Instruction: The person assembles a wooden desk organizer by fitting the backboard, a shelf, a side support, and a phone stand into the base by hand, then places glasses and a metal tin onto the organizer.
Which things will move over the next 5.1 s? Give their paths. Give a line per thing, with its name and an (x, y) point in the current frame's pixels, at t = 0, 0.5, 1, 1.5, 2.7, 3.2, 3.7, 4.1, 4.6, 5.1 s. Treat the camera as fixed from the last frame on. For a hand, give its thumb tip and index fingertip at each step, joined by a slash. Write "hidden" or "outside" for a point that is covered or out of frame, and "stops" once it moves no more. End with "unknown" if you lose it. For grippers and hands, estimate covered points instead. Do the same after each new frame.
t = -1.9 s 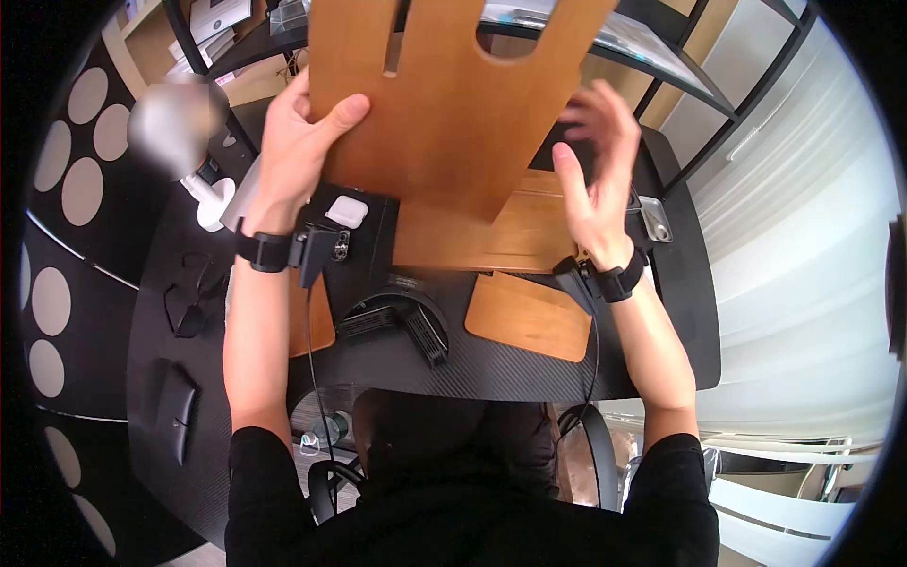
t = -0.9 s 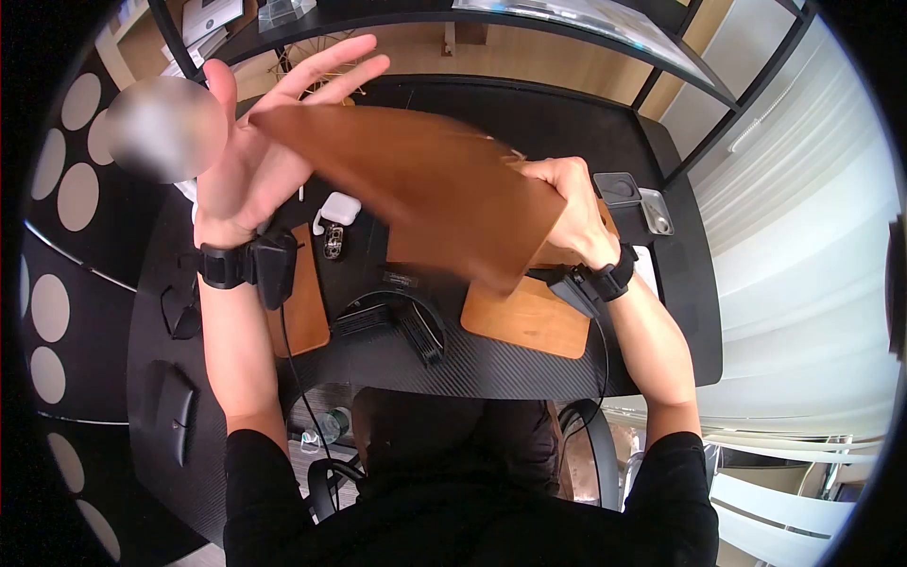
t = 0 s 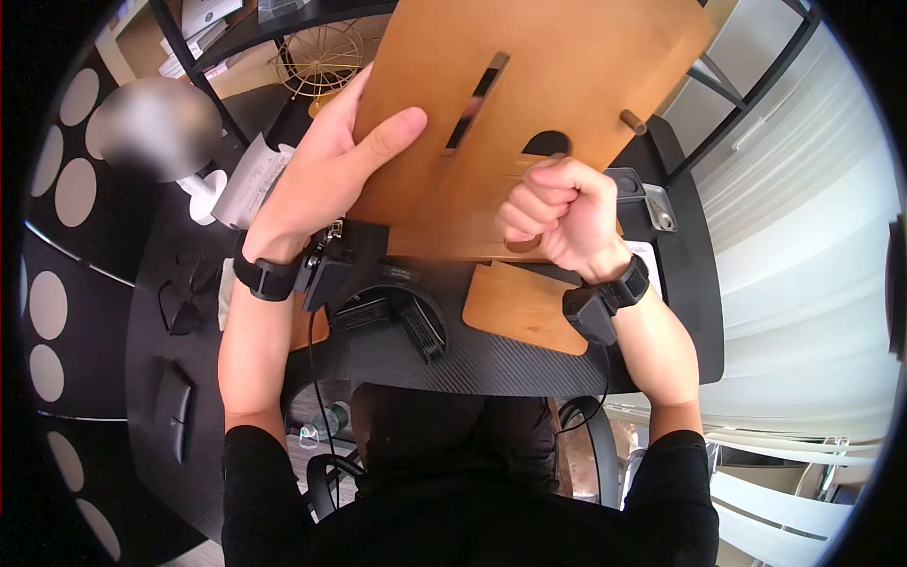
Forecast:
large wooden backboard with peg: (531, 96) (569, 80) (622, 69) (557, 86) (564, 104) (607, 92) (642, 77) (631, 79) (615, 88) (547, 115)
left hand: (424, 117)/(437, 64) (443, 157)/(451, 114) (464, 210)/(487, 161) (556, 286)/(555, 159) unknown
right hand: (538, 168)/(575, 199) (585, 141)/(613, 181) (638, 126)/(649, 174) (581, 148)/(610, 208) (547, 208)/(565, 254) (590, 181)/(609, 246) (676, 138)/(698, 211) (671, 144)/(695, 218) (630, 169)/(665, 238) (532, 216)/(548, 268)

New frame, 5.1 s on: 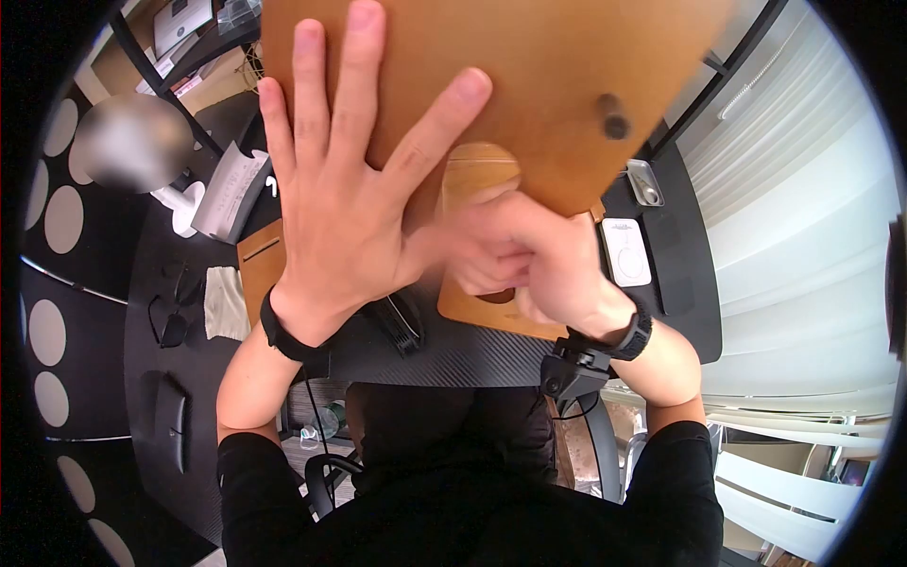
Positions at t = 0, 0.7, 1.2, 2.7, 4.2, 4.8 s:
large wooden backboard with peg: (475, 85) (450, 98) (381, 95) (308, 177) (461, 101) (457, 92)
left hand: (481, 238)/(455, 70) (451, 256)/(370, 30) (371, 191)/(189, 20) (133, 132)/(163, 27) (381, 184)/(365, 109) (378, 185)/(369, 108)
right hand: (472, 195)/(494, 251) (435, 236)/(434, 253) (422, 246)/(433, 259) (462, 219)/(456, 184) (469, 61)/(556, 67) (462, 54)/(550, 53)

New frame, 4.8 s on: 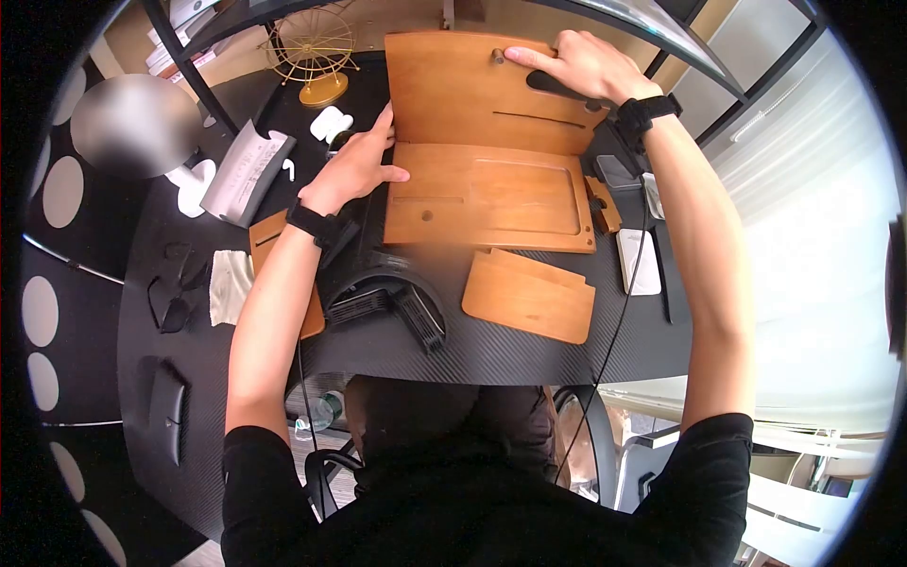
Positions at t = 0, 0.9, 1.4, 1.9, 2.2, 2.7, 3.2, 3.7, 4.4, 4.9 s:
wooden shelf with tab: (529, 296) (529, 296) (529, 296) (529, 296) (529, 296) (529, 296) (506, 293) (530, 290) (539, 156) (533, 156)
left hand: (404, 177)/(401, 99) (404, 176)/(395, 108) (404, 174)/(394, 125) (401, 174)/(389, 126) stops
right hand: (508, 56)/(592, 67) (508, 72)/(589, 84) (504, 69)/(587, 80) (503, 72)/(580, 96) (504, 73)/(571, 98) (506, 76)/(570, 94) (518, 336)/(536, 266) (555, 310)/(542, 277) (549, 176)/(539, 141) (541, 176)/(529, 140)

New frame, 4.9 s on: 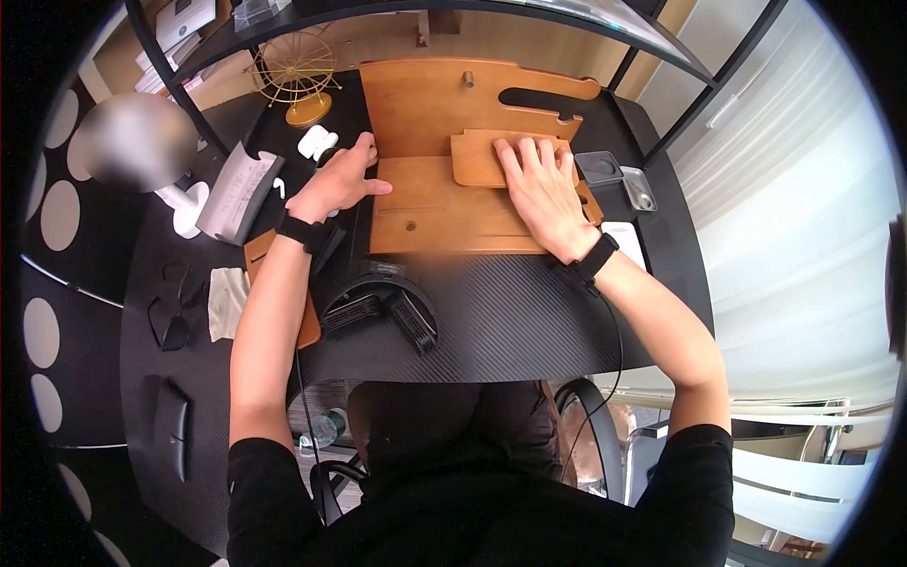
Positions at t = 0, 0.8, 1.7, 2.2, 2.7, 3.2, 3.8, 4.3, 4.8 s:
small notched wooden side support: (591, 203) (591, 203) (591, 203) (591, 203) (591, 203) (591, 203) (588, 200) (589, 203) (572, 207)
right hand: (519, 177)/(505, 144) (524, 180)/(512, 145) (516, 173)/(507, 141) (510, 178)/(516, 134) (511, 189)/(535, 102) (515, 193)/(534, 106) (583, 213)/(605, 206) (584, 205)/(610, 215) (565, 204)/(578, 217)

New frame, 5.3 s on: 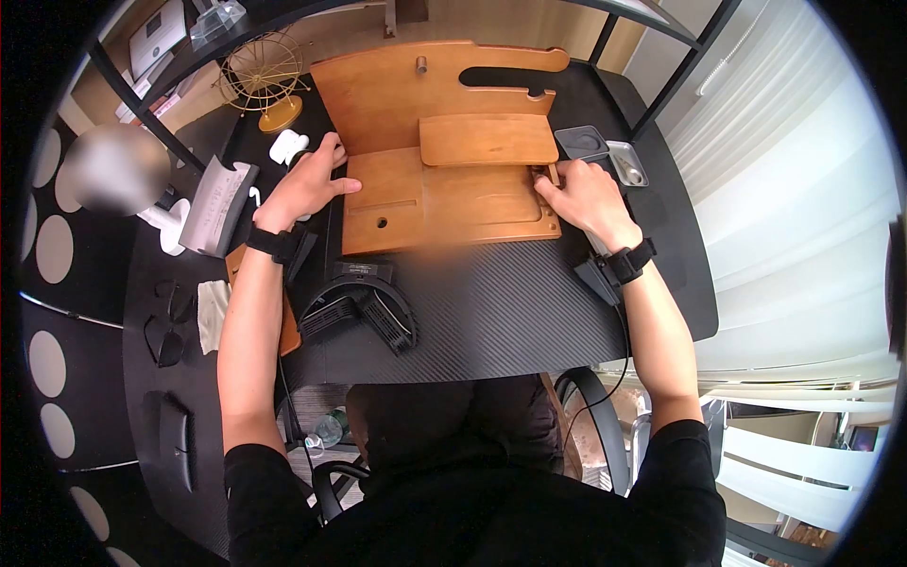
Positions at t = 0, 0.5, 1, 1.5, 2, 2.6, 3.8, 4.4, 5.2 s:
black folded glasses: (360, 305) (360, 305) (360, 305) (382, 309) (473, 263) (482, 200) (483, 187) stops
right hand: (542, 183)/(556, 191) (561, 179)/(583, 193) (413, 362)/(398, 312) (426, 338)/(396, 293) (517, 272)/(514, 238) (519, 227)/(539, 205) (518, 192)/(550, 183) (486, 264)/(532, 270) (480, 273)/(522, 277)

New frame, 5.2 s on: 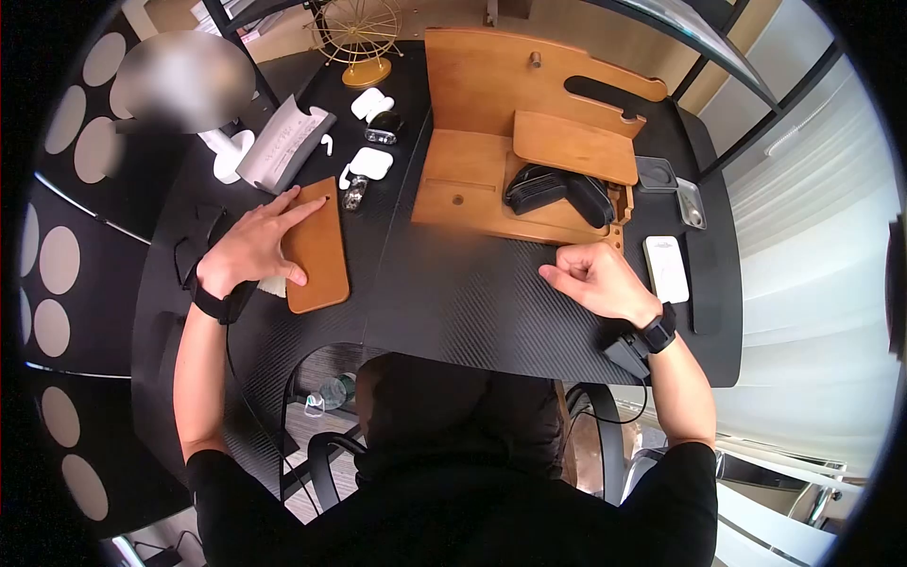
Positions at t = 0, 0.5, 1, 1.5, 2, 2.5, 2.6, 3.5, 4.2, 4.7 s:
wooden phone stand with ledge: (315, 247) (326, 262) (335, 254) (475, 125) (477, 143) (472, 133) (470, 136) (454, 141) stops
left hand: (293, 295)/(319, 201) (322, 351)/(337, 251) (263, 268)/(259, 225) (443, 99)/(459, 69) (444, 134)/(466, 94) (449, 124)/(473, 72) (446, 129)/(470, 75) (450, 71)/(439, 26) (403, 227)/(391, 209) (412, 235)/(393, 214)

